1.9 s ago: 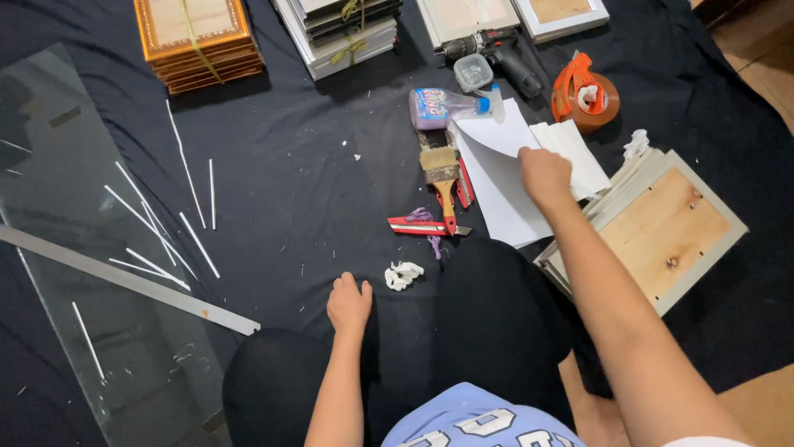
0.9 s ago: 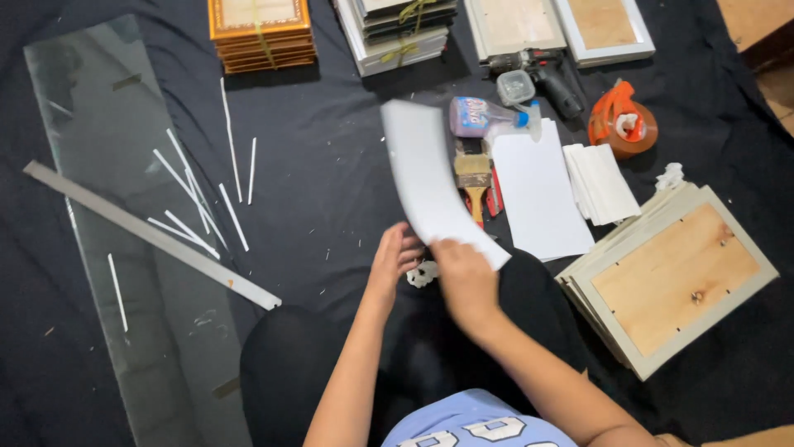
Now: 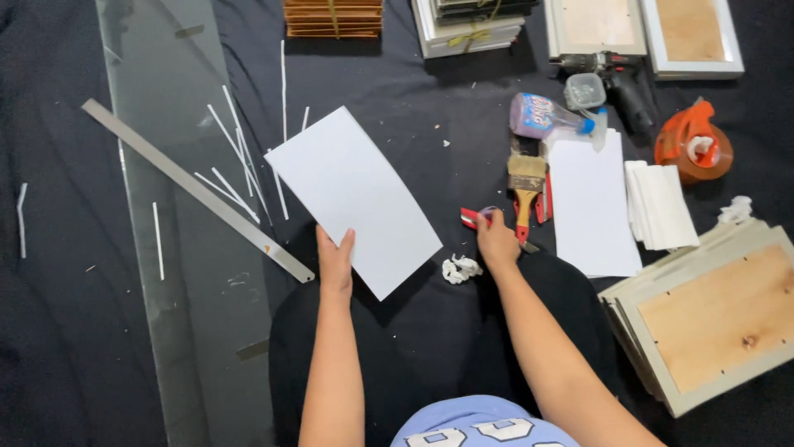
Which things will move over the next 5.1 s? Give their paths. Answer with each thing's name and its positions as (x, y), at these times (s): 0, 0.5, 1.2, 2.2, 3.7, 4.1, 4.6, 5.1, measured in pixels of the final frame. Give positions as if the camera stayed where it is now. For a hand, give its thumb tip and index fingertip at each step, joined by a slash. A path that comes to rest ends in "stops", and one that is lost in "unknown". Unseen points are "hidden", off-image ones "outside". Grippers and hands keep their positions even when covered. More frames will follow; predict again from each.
white rectangular sheet: (355, 199) (363, 195) (287, 199) (209, 240) (202, 249) (195, 233) (192, 237) (186, 242)
red utility knife with purple cord: (479, 221) (493, 257) (420, 243) (333, 249) (373, 244) (331, 239) (298, 263) (300, 269)
long metal ruler: (198, 191) (198, 191) (198, 191) (256, 196) (284, 171) (247, 178) (182, 213) (187, 216)
left hand: (352, 229)/(330, 209) (358, 226)/(339, 205) (267, 208)/(241, 207) (203, 263)/(165, 267) (233, 270)/(198, 250) (237, 246)/(193, 237) (227, 244)/(192, 241) (236, 245)/(199, 224)
right hand: (481, 215)/(488, 218) (491, 246)/(495, 229) (408, 252)/(417, 229) (328, 253)/(335, 249) (353, 246)/(370, 257) (309, 242)/(324, 248) (283, 281)/(285, 249) (282, 281)/(272, 253)

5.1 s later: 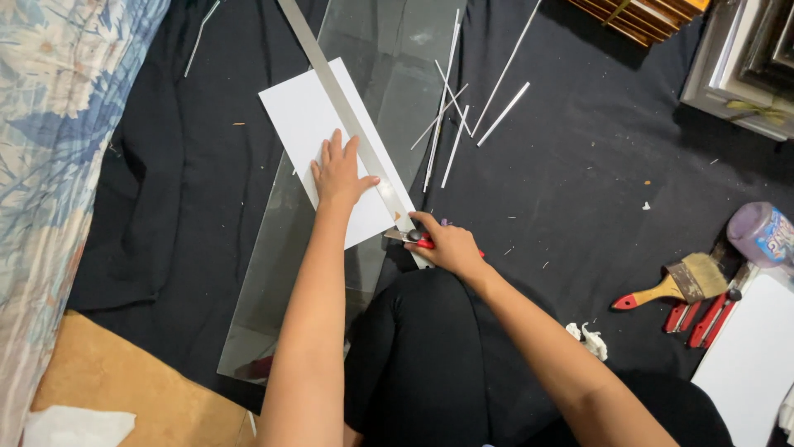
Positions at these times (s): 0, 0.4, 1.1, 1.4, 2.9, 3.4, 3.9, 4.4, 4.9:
white rectangular sheet: (335, 151) (333, 157) (348, 176) (351, 174) (344, 172) stops
red utility knife with purple cord: (427, 243) (424, 218) (434, 247) stops
left hand: (377, 181)/(354, 140) (375, 185)/(353, 140) (365, 151)/(336, 110) (369, 155)/(337, 103) (363, 151)/(337, 92) (366, 149)/(336, 89) stops
right hand: (409, 248)/(412, 213) (407, 223)/(411, 197) (425, 258)/(418, 219) (431, 261)/(424, 222) (429, 260)/(421, 219) (428, 255)/(423, 217) (436, 251)/(428, 216) stops

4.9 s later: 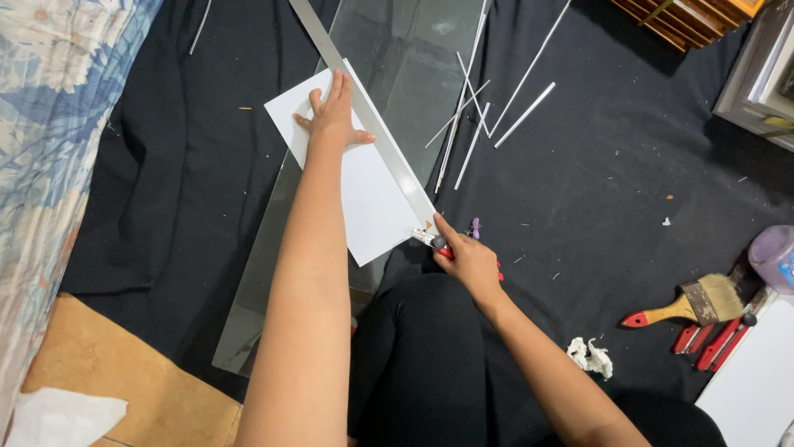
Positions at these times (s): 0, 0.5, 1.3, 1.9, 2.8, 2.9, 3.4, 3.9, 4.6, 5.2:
red utility knife with purple cord: (447, 251) (446, 252) (447, 251) (446, 252) (448, 250) (449, 250) (448, 250) (447, 249) (481, 219) (384, 95)
left hand: (374, 141)/(344, 76) (373, 141)/(347, 75) (374, 141)/(345, 75) (374, 140)/(346, 74) (373, 141)/(347, 76) (374, 141)/(346, 75) (374, 141)/(346, 76) (375, 140)/(347, 75) (374, 141)/(346, 75) (354, 139)/(347, 75)
right hand: (443, 252)/(438, 216) (443, 254)/(437, 217) (444, 254)/(437, 217) (443, 254)/(438, 216) (441, 252)/(438, 216) (441, 251)/(439, 216) (441, 251)/(439, 215) (441, 252)/(438, 215) (462, 217)/(468, 211) (377, 92)/(388, 94)

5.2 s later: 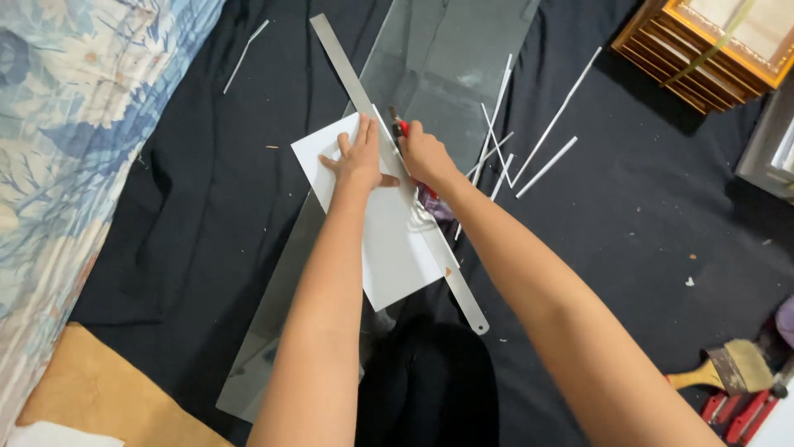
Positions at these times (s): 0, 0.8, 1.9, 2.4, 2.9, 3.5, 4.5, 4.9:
red utility knife with purple cord: (407, 142) (388, 134) (406, 162) (388, 122) (402, 153) (416, 184) (390, 127) (400, 154)
left hand: (377, 184)/(374, 122) (383, 181)/(373, 124) (381, 183)/(370, 121) (375, 169)/(372, 119) (374, 179)/(371, 120) (393, 186)/(370, 123) (366, 164)/(373, 121) (374, 180)/(372, 121)
right hand: (401, 139)/(411, 140) (385, 129)/(392, 131) (402, 165)/(411, 165) (386, 119)/(397, 123) (391, 170)/(404, 160) (414, 190)/(421, 192) (386, 129)/(397, 130) (386, 173)/(404, 163)

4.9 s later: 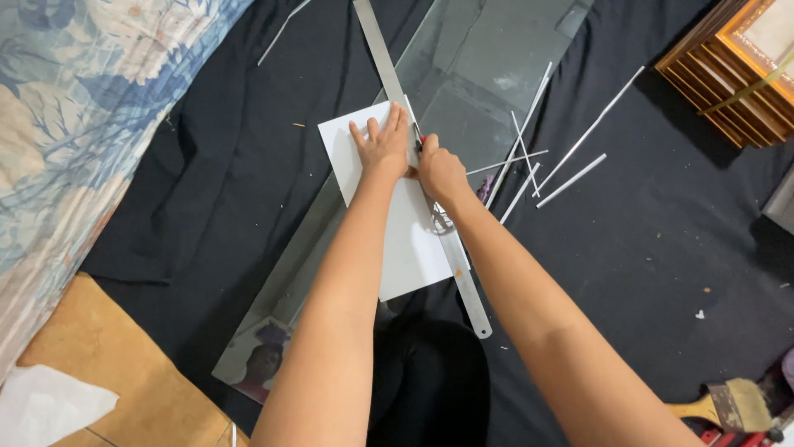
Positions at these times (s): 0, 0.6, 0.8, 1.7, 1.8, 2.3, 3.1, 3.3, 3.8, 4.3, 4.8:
red utility knife with purple cord: (426, 149) (438, 179) (437, 176) (443, 203) (450, 212) (439, 174) (440, 172) (438, 172) (443, 190) (450, 216) (458, 236)
left hand: (396, 171)/(402, 111) (415, 177)/(406, 126) (414, 176)/(418, 161) (428, 206)/(423, 160) (430, 206)/(422, 160) (418, 204)/(423, 159) (406, 195)/(424, 160) (408, 190)/(425, 160) (417, 195)/(424, 161) (432, 206)/(421, 159) (432, 206)/(420, 166)
right hand: (409, 166)/(428, 158) (433, 185)/(441, 187) (434, 181)/(441, 184) (442, 210)/(448, 210) (448, 223)/(452, 224) (432, 179)/(444, 183) (433, 178)/(444, 184) (431, 180)/(444, 184) (435, 200)/(447, 199) (447, 226)/(454, 228) (454, 245)/(462, 246)

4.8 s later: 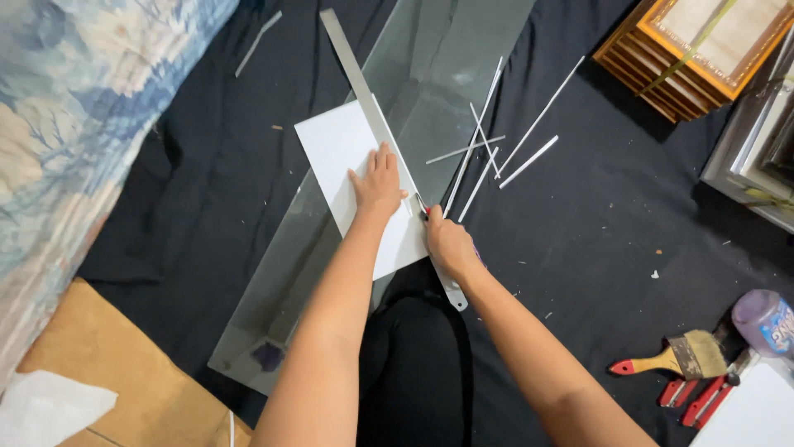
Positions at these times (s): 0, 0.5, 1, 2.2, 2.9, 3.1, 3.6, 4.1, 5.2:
white rectangular sheet: (368, 185) (368, 185) (368, 185) (368, 185) (368, 185) (368, 185) (361, 177) (342, 133) (344, 134)
red utility knife with purple cord: (431, 217) (431, 214) (437, 231) (422, 188) (440, 218) (439, 222) (467, 228) (429, 242) (412, 181)
long metal ruler: (392, 159) (392, 159) (392, 159) (392, 159) (392, 159) (392, 159) (388, 150) (374, 112) (374, 111)
left hand: (405, 193)/(392, 156) (410, 218)/(410, 189) (417, 222)/(409, 188) (406, 219)/(410, 192) (418, 220)/(409, 188) (418, 221)/(408, 188) (415, 213)/(406, 179) (395, 170)/(388, 137) (406, 196)/(394, 159)
right hand: (427, 226)/(435, 227) (426, 222)/(434, 222) (434, 243)/(441, 239) (416, 194)/(427, 200) (435, 225)/(444, 229) (433, 229)/(441, 231) (460, 229)/(465, 233) (420, 249)/(429, 232) (408, 185)/(418, 186)

